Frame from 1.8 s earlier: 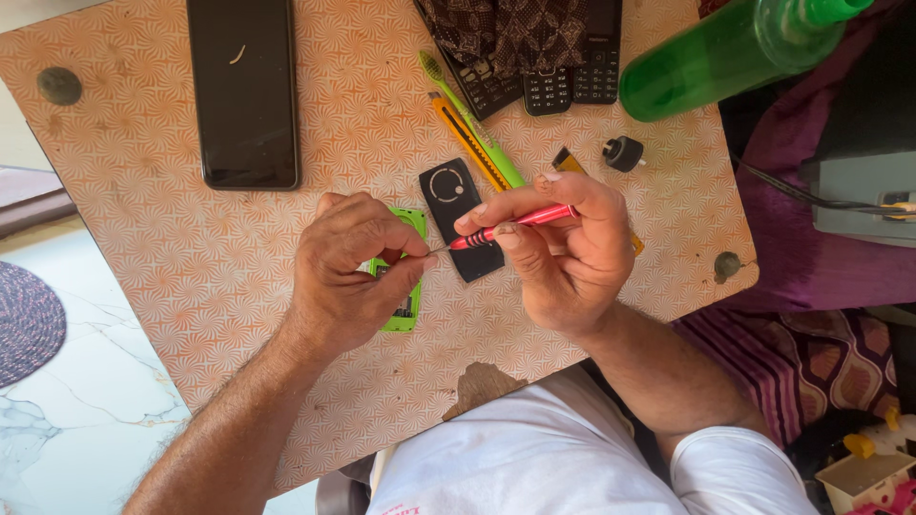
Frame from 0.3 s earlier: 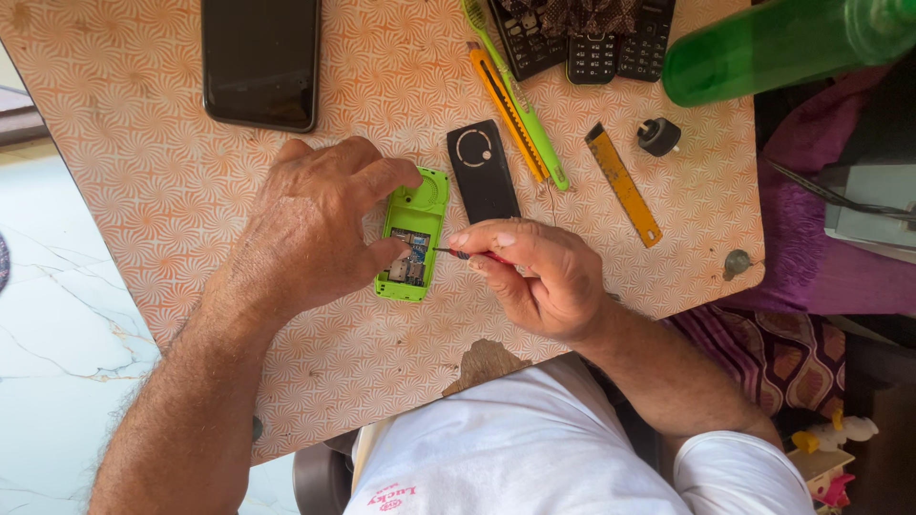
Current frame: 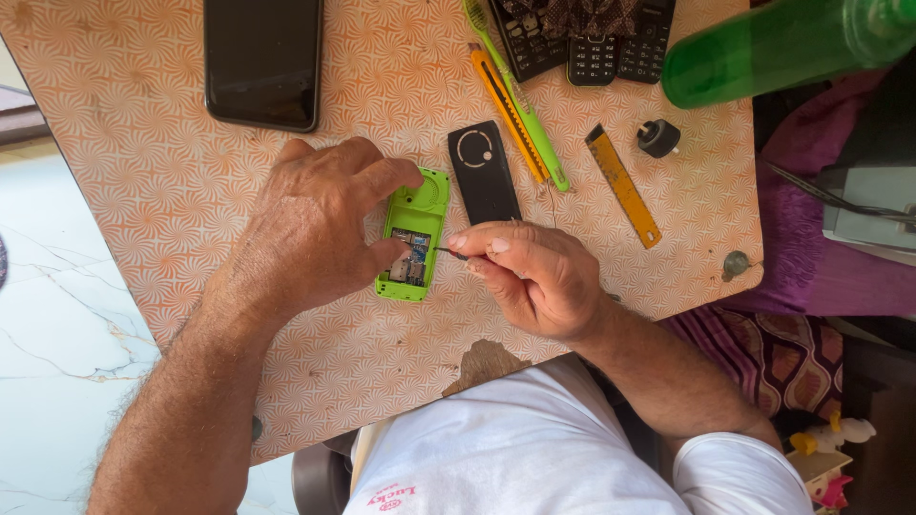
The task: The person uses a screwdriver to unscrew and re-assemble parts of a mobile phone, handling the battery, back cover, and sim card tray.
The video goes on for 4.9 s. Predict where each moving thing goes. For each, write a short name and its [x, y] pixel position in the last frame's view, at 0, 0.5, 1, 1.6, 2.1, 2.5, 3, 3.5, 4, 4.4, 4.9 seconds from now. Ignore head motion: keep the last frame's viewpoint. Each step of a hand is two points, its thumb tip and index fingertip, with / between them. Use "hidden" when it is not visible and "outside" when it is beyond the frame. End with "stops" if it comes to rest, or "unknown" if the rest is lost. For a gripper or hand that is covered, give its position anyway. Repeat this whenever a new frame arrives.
red precision screwdriver: [481, 257] [477, 256] [468, 254] [437, 249] [418, 252] [421, 251] [395, 254] [408, 251] [408, 255] [394, 261] [403, 258]
right hand: [475, 262]/[498, 244] [475, 264]/[498, 246] [438, 250]/[450, 217] [412, 247]/[408, 208] [378, 242]/[365, 202] [392, 247]/[378, 204] [368, 254]/[358, 219] [394, 256]/[389, 223] [382, 261]/[371, 217] [400, 259]/[376, 237] [374, 271]/[333, 230]

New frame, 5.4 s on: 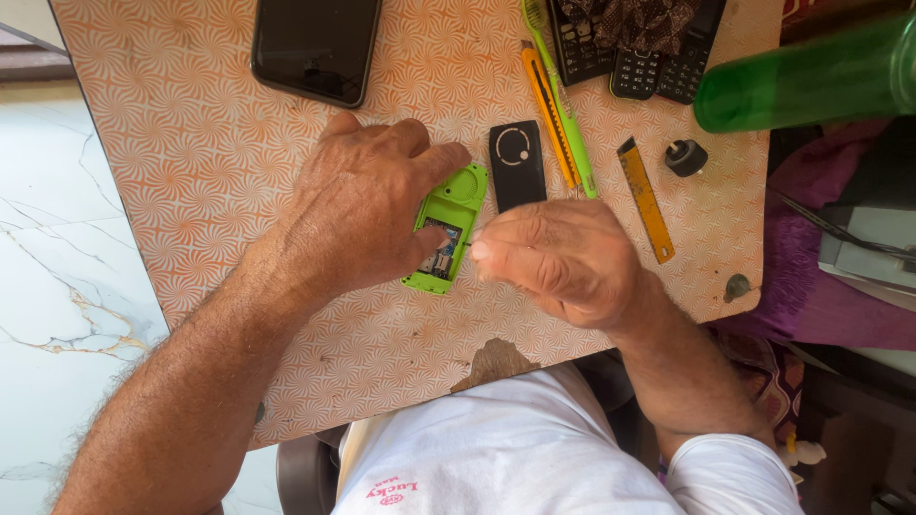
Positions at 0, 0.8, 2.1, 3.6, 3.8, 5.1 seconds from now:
right hand: [484, 272]/[476, 256] [471, 247]/[430, 229] [486, 281]/[494, 252] [502, 257]/[499, 236] [500, 258]/[488, 241] [496, 254]/[490, 236]

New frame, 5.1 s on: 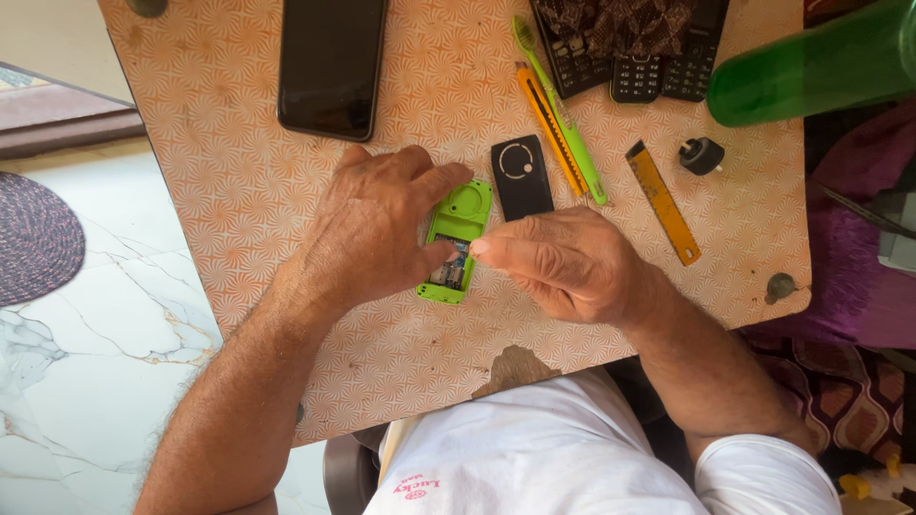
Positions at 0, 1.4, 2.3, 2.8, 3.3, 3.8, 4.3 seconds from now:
red precision screwdriver: hidden hidden hidden [593, 189] [608, 200] [497, 260] hidden
right hand: [496, 264]/[479, 247] [489, 271]/[477, 253] [476, 271]/[469, 232] [565, 196]/[581, 147] [590, 200]/[604, 166] [503, 259]/[498, 233] [498, 277]/[493, 259]

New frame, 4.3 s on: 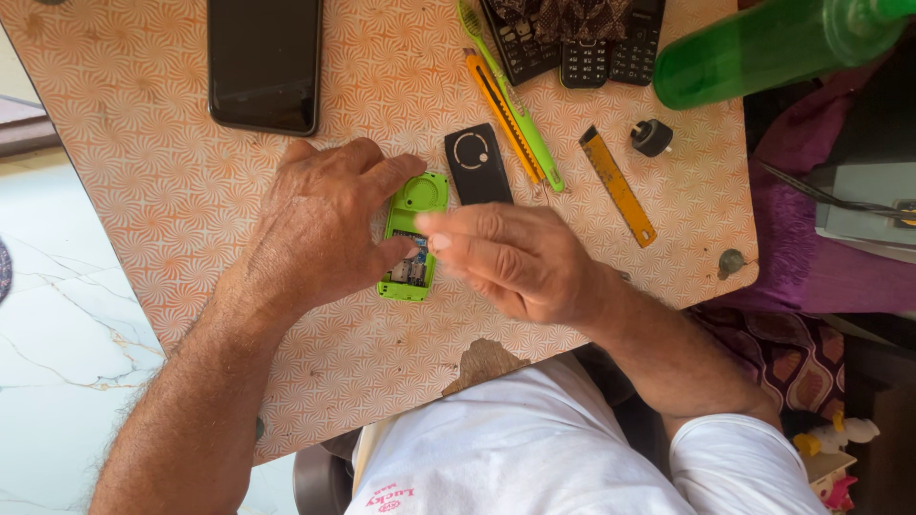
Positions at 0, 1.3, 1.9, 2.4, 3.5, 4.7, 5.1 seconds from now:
red precision screwdriver: hidden [565, 186] [551, 188] [543, 187] [511, 171] [510, 186] [514, 189]
left hand: [399, 248]/[413, 168] [408, 242]/[408, 170] [395, 204]/[388, 185] [437, 236]/[438, 216] [433, 241]/[435, 223] [428, 227]/[417, 224] [420, 220]/[412, 218]
right hand: [457, 268]/[449, 250] [546, 184]/[563, 147] [529, 190]/[542, 155] [552, 186]/[578, 122] [522, 158]/[543, 101] [509, 194]/[555, 143] [514, 193]/[561, 144]

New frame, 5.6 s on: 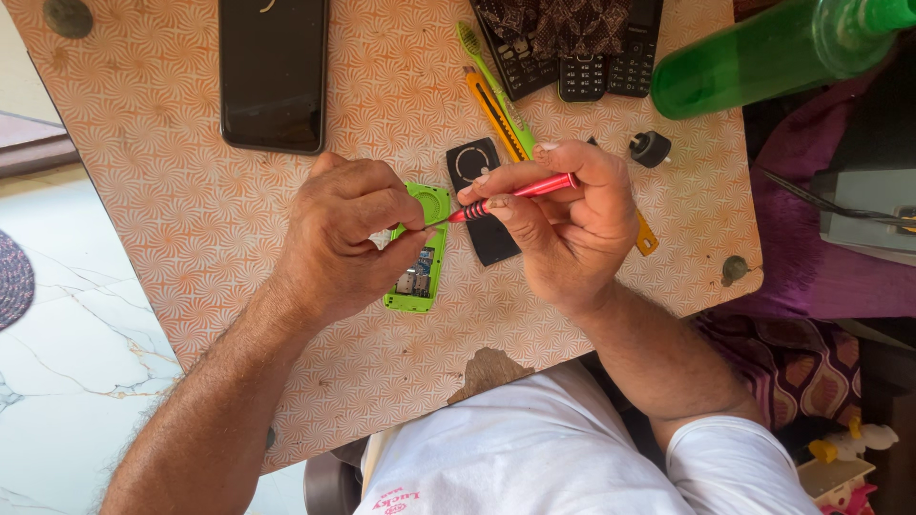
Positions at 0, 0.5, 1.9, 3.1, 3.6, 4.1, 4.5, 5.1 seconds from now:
red precision screwdriver: [505, 199] [507, 211] [436, 264] [425, 255] [376, 261] [391, 259] hidden hidden
left hand: [423, 233]/[412, 230] [422, 232]/[410, 230] [391, 242]/[406, 211] [395, 240]/[409, 210] stops
right hand: [503, 206]/[546, 155] [503, 218]/[548, 172] [418, 276]/[434, 240] [405, 268]/[423, 235] [395, 273]/[382, 246] [386, 284]/[382, 238] [392, 292]/[360, 272] [394, 290]/[364, 266]

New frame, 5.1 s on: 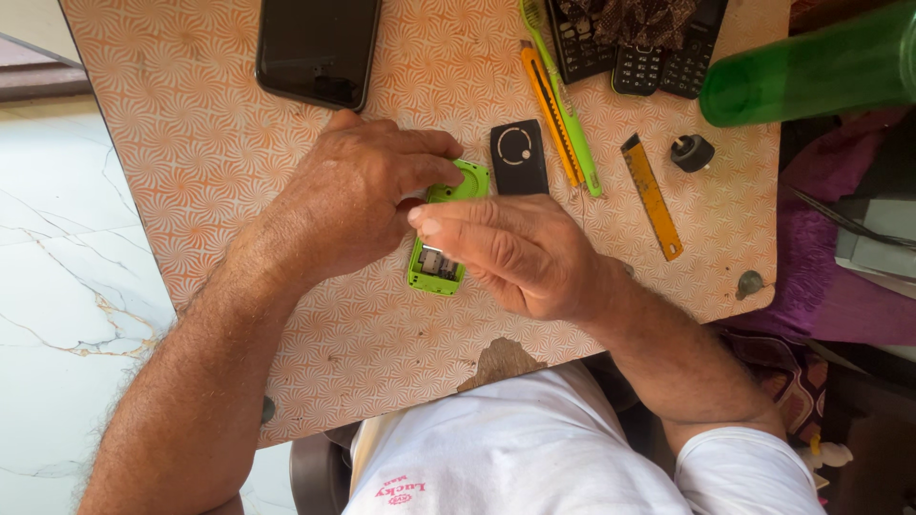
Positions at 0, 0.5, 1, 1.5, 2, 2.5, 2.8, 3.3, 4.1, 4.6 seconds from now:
red precision screwdriver: hidden hidden hidden hidden hidden hidden hidden hidden [477, 220] [618, 196]
green phone body: [445, 227] [448, 226] [449, 226] [449, 226] [448, 227] [448, 228] [447, 229] [448, 229] [454, 228] [452, 209]
left hand: [425, 210]/[456, 179] [428, 210]/[456, 179] [428, 214]/[454, 179] [429, 215]/[453, 179] [423, 212]/[452, 179] [427, 211]/[454, 180] [423, 209]/[453, 183] [419, 212]/[449, 183] [434, 221]/[460, 179] [440, 197]/[454, 145]
right hand: [446, 261]/[430, 229] [461, 254]/[441, 230] [435, 262]/[417, 235] [441, 257]/[422, 237] [435, 243]/[419, 219] [429, 257]/[422, 221] [429, 255]/[426, 210] [440, 241]/[421, 222] [461, 226]/[476, 178] [596, 192]/[624, 156]

